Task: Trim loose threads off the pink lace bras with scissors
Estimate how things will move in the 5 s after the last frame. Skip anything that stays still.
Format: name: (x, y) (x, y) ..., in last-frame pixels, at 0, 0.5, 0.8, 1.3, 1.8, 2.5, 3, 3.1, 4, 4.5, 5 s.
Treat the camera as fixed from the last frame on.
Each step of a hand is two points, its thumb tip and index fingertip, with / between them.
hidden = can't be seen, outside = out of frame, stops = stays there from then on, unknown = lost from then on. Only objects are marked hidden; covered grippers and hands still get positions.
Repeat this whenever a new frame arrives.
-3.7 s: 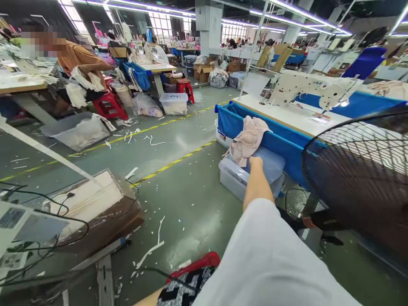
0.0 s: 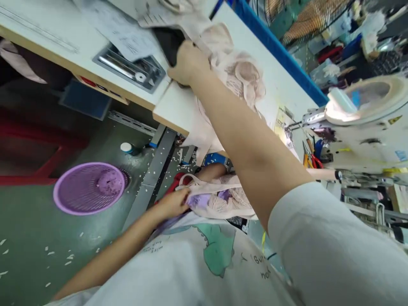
pink lace bra bundle with purple QR tag: (220, 201) (239, 199) (258, 209) (273, 219) (270, 220) (267, 215) (271, 218) (271, 217) (267, 226) (266, 222) (251, 224)
black smartphone: (222, 84) (258, 110) (264, 135) (265, 139) stops
left hand: (188, 207)/(193, 195) (210, 204)/(210, 201) (237, 213)/(234, 212) (264, 229)/(256, 212) (254, 223)/(245, 213) (245, 224)/(239, 220) (242, 226)/(245, 211) (241, 224)/(242, 205) (247, 217)/(237, 203) (245, 202)/(237, 201) (225, 197)/(225, 197)

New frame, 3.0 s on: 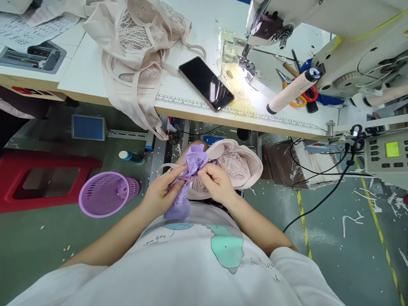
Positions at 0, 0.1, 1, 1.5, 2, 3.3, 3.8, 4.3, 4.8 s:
pink lace bra bundle with purple QR tag: (222, 167) (221, 166) (210, 176) (211, 172) (195, 179) (201, 172) (197, 172) (198, 172) (200, 169)
black smartphone: (206, 83) (206, 83) (206, 83) (206, 83) (203, 83) (201, 85) (200, 86) stops
left hand: (184, 183)/(188, 167) (181, 181)/(182, 161) (176, 169)/(171, 159) (162, 151)/(161, 155) (147, 154)/(148, 154) (159, 156)/(158, 154) (160, 157)/(155, 154) (160, 156)/(157, 154) (166, 157)/(162, 154)
right hand: (200, 172)/(205, 182) (193, 178)/(198, 189) (182, 166)/(185, 173) (175, 160)/(178, 159) (217, 84)/(225, 91) (209, 102)/(221, 99) (207, 106)/(218, 101) (218, 78)/(214, 78) (205, 88)/(201, 77)

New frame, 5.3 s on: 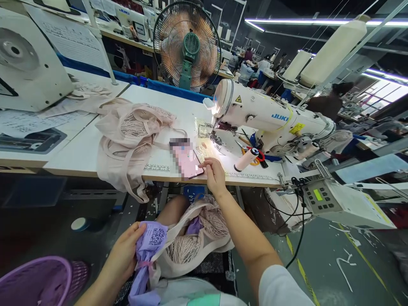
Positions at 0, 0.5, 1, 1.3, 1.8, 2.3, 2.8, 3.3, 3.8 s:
pink lace bra bundle with purple QR tag: (187, 236) (188, 236) (188, 238) (185, 237) (185, 240) (183, 241) (184, 252) (167, 275) (196, 246)
black smartphone: (186, 158) (186, 158) (186, 158) (186, 158) (186, 158) (183, 160) (192, 159) (191, 247) (173, 304)
left hand: (150, 229)/(149, 226) (153, 229)/(152, 226) (148, 228)/(147, 228) (147, 228)/(146, 227) (146, 230)/(146, 227) (145, 229)/(141, 230) (146, 233)/(137, 239) (150, 256)/(150, 246) (156, 246)/(157, 248)
right hand: (207, 166)/(201, 165) (209, 166)/(202, 164) (181, 151)/(178, 147) (180, 152)/(176, 148) (198, 158)/(193, 150) (174, 163)/(184, 148) (189, 180)/(202, 158) (213, 276)/(208, 231) outside/(196, 292)

